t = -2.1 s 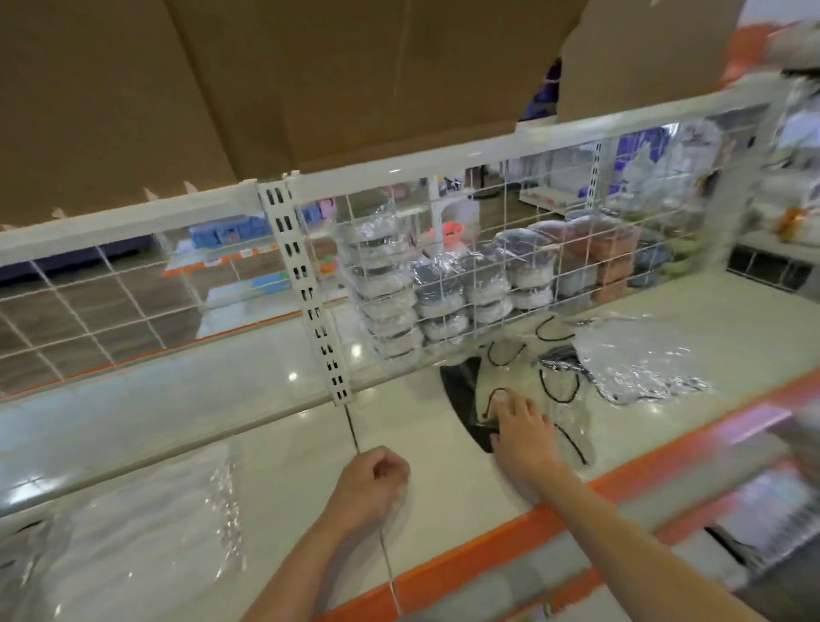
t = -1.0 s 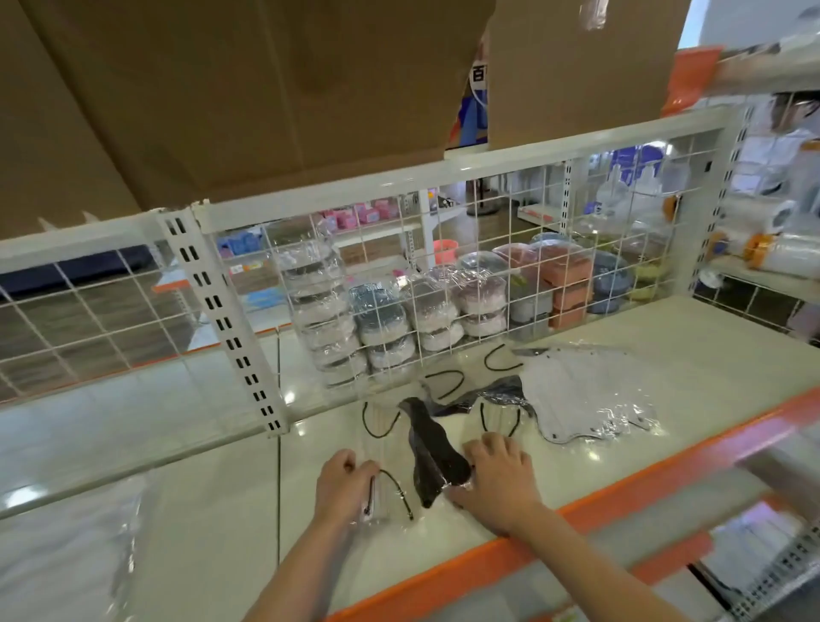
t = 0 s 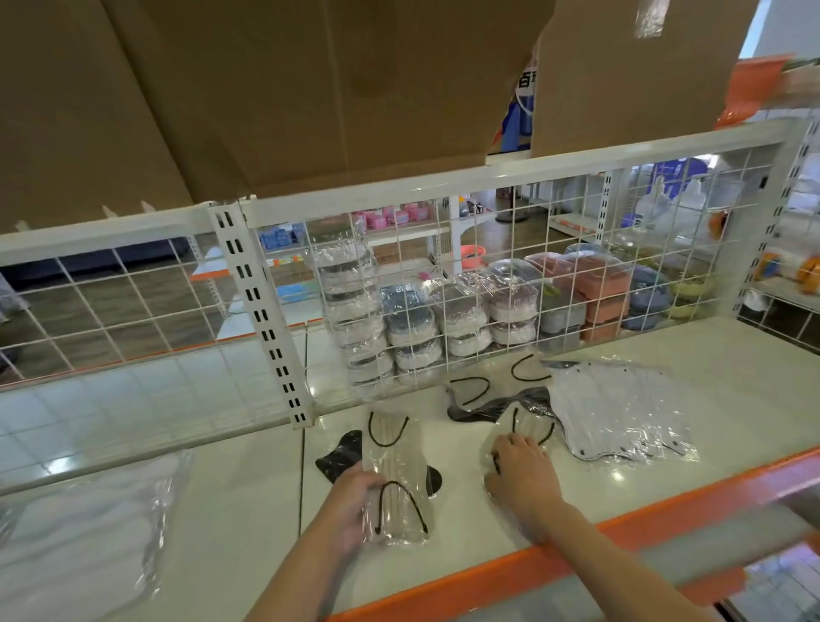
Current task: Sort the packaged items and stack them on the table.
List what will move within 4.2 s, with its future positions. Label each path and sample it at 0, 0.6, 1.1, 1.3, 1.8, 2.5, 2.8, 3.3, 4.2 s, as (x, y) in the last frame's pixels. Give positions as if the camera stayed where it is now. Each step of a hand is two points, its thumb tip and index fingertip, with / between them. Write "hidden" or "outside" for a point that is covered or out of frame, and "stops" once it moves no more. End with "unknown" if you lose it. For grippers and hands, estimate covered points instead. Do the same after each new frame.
beige packaged masks with black ear loops: (395, 472) (381, 475) (379, 470) (399, 482) (449, 464) (448, 465) (445, 460) (446, 457) (446, 466)
beige packaged mask: (500, 380) (499, 378) (472, 402) (410, 432) hidden hidden hidden hidden hidden
white packaged masks: (618, 410) (618, 410) (618, 410) (618, 410) (618, 410) (618, 410) (618, 410) (635, 420) (622, 409)
black packaged mask: hidden hidden hidden hidden (520, 394) (521, 393) (506, 424) stops
black packaged mask: hidden hidden hidden hidden hidden hidden (555, 389) (579, 371) (536, 416)
left hand: (388, 483)/(401, 470) (375, 478)/(381, 471) (371, 470)/(380, 467) (373, 441)/(400, 455) (435, 475)/(438, 461) (436, 477)/(435, 462) (433, 475)/(433, 462) (435, 473)/(437, 463) (442, 475)/(424, 458)
right hand: (489, 464)/(492, 446) (460, 420)/(453, 407) (446, 420)/(440, 426) (430, 461)/(426, 466) (542, 439)/(562, 419) (541, 403)/(540, 410) (576, 423)/(571, 425) (605, 398)/(597, 400) (571, 434)/(582, 432)

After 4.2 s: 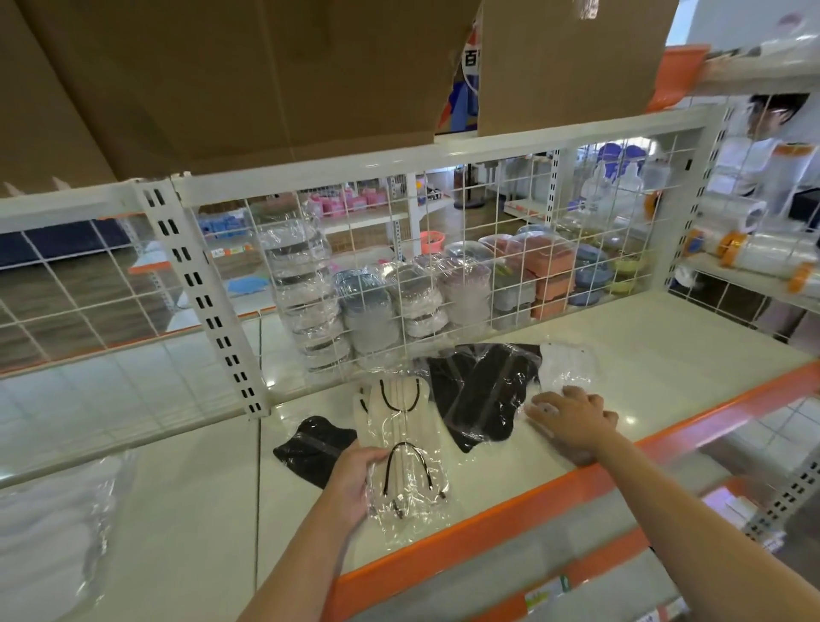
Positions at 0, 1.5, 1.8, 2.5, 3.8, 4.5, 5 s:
beige packaged masks with black ear loops: (404, 442) (263, 489) (276, 486) outside outside stops
black packaged masks: (316, 450) (316, 450) (316, 450) (316, 450) (316, 450) (277, 454) (349, 466)
left hand: (400, 452)/(383, 437) (206, 525)/(157, 501) (224, 535)/(187, 515) outside outside (298, 469)/(290, 496) (350, 479)/(359, 456)
right hand: (522, 404)/(533, 402) (304, 443)/(287, 414) (310, 472)/(300, 446) outside (83, 548)/(95, 519) (326, 453)/(339, 455) (455, 417)/(480, 393)

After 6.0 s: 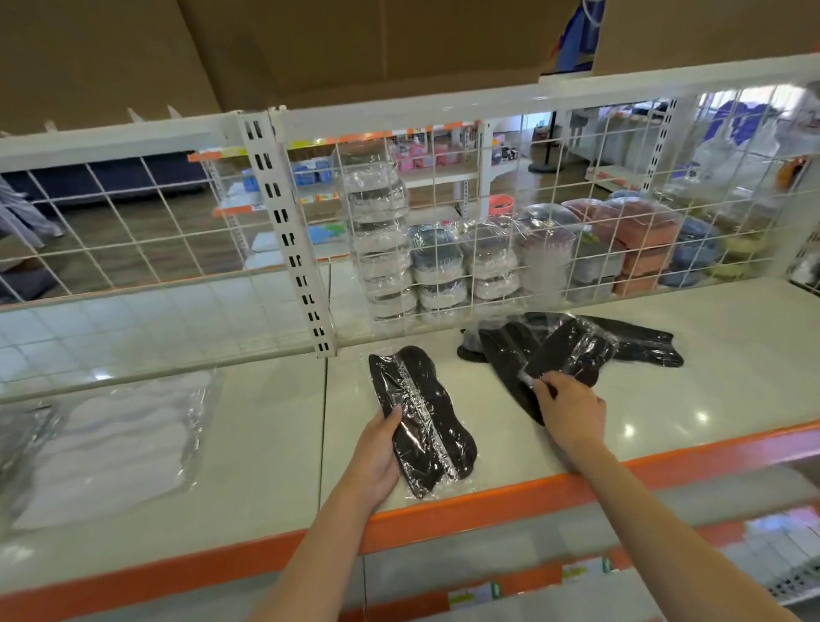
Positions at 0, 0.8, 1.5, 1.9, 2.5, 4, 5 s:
black packaged masks: (423, 421) (422, 418) (405, 363) (388, 370) (393, 388) (189, 475) outside
left hand: (406, 408)/(420, 402) (411, 427)/(422, 409) (415, 376)/(409, 356) (386, 366)/(380, 352) (332, 411)/(311, 380) (96, 512)/(78, 497) outside
right hand: (536, 378)/(537, 385) (524, 381)/(523, 383) (441, 392)/(433, 370) (412, 402)/(420, 402) (445, 388)/(446, 365) (219, 436)/(246, 437) outside

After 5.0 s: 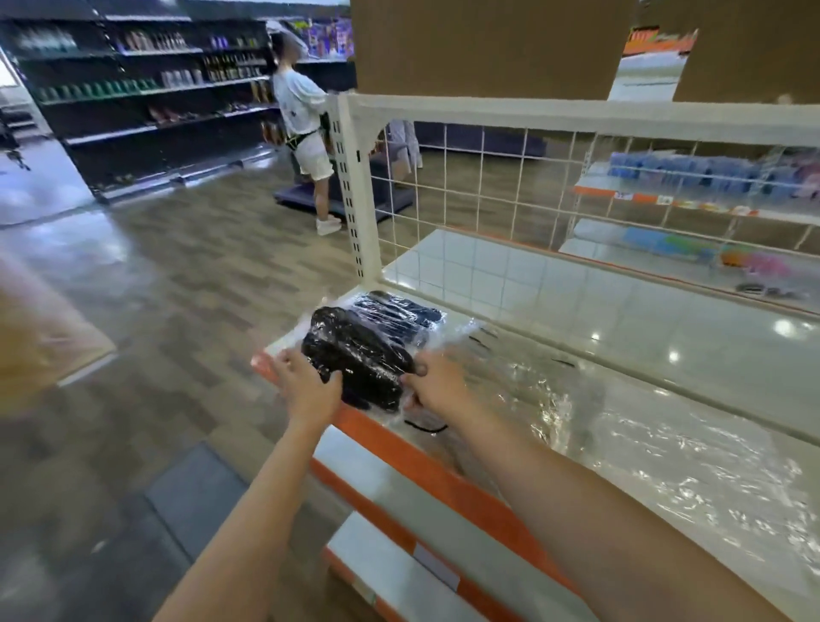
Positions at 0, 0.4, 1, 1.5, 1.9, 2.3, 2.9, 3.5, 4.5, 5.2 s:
black packaged masks: (359, 357) (339, 360) stops
left hand: (338, 373)/(301, 349) (355, 377)/(334, 364) (414, 369)/(413, 376) (810, 514)/(783, 491) outside outside outside outside outside outside
right hand: (407, 380)/(412, 384) (372, 368)/(386, 367) (488, 381)/(483, 362) outside outside outside outside outside outside outside

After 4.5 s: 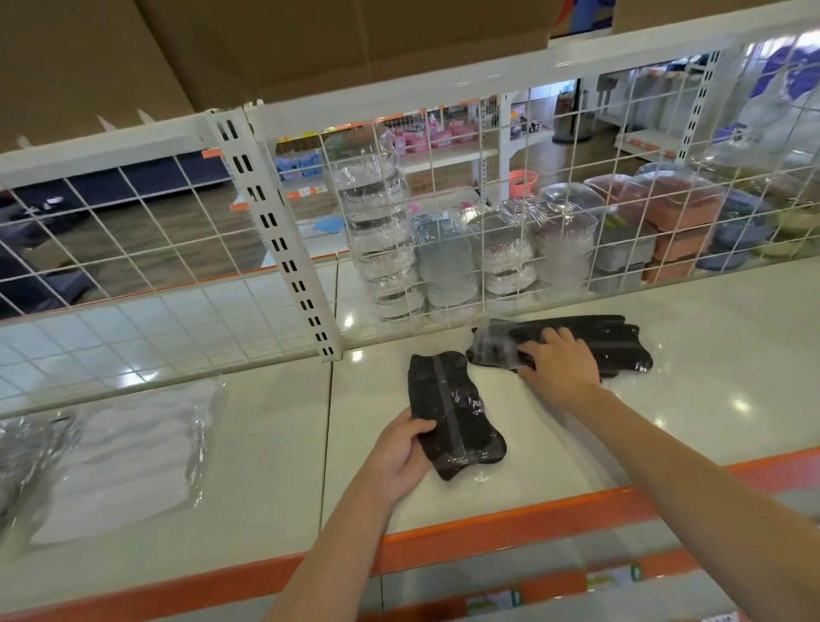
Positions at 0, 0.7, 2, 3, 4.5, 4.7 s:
black packaged masks: (455, 413) (445, 383) (389, 392) outside outside outside
black packaged mask: (557, 346) (464, 379) hidden hidden hidden hidden
left hand: (439, 429)/(452, 402) (439, 422)/(443, 388) (344, 415)/(338, 389) outside outside outside
right hand: (519, 356)/(522, 336) (483, 366)/(496, 354) (443, 385)/(436, 370) (19, 518)/(37, 504) outside (76, 439)/(71, 417)

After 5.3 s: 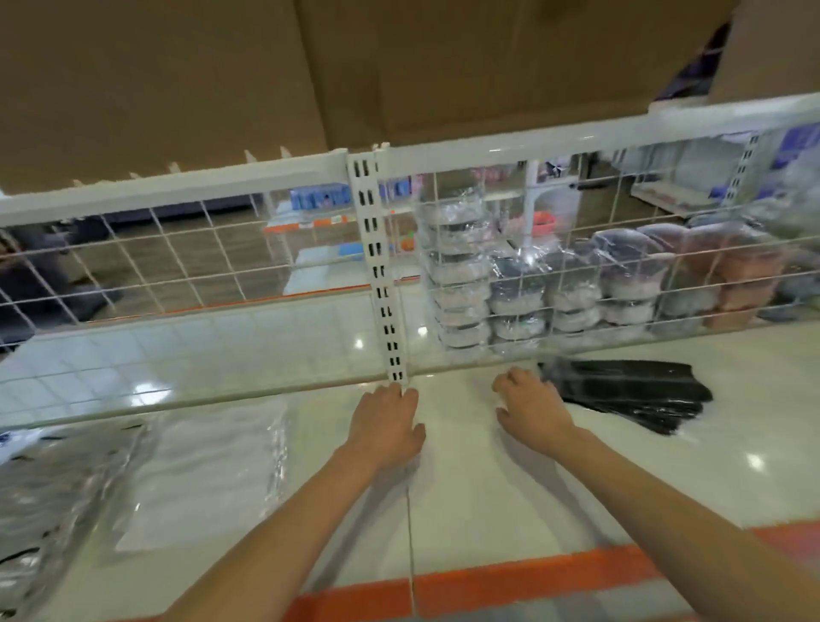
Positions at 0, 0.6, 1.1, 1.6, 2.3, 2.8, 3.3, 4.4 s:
black packaged masks: (625, 382) (614, 381) (552, 385) (495, 432) (497, 441) (488, 452) (482, 391) (427, 416)
black packaged mask: hidden hidden hidden hidden (619, 391) (532, 404) hidden hidden
left hand: (423, 417)/(412, 395) (516, 422)/(504, 407) (487, 381)/(504, 415) (489, 446)/(496, 422) (496, 422)/(496, 421) (465, 412)/(481, 423) (485, 392)/(483, 376) (399, 439)/(366, 435)
right hand: (497, 403)/(493, 381) (586, 400)/(574, 384) (556, 424)/(550, 422) (584, 408)/(591, 371) (551, 443)/(507, 418) (537, 413)/(521, 411) (505, 402)/(493, 396) (477, 417)/(479, 396)

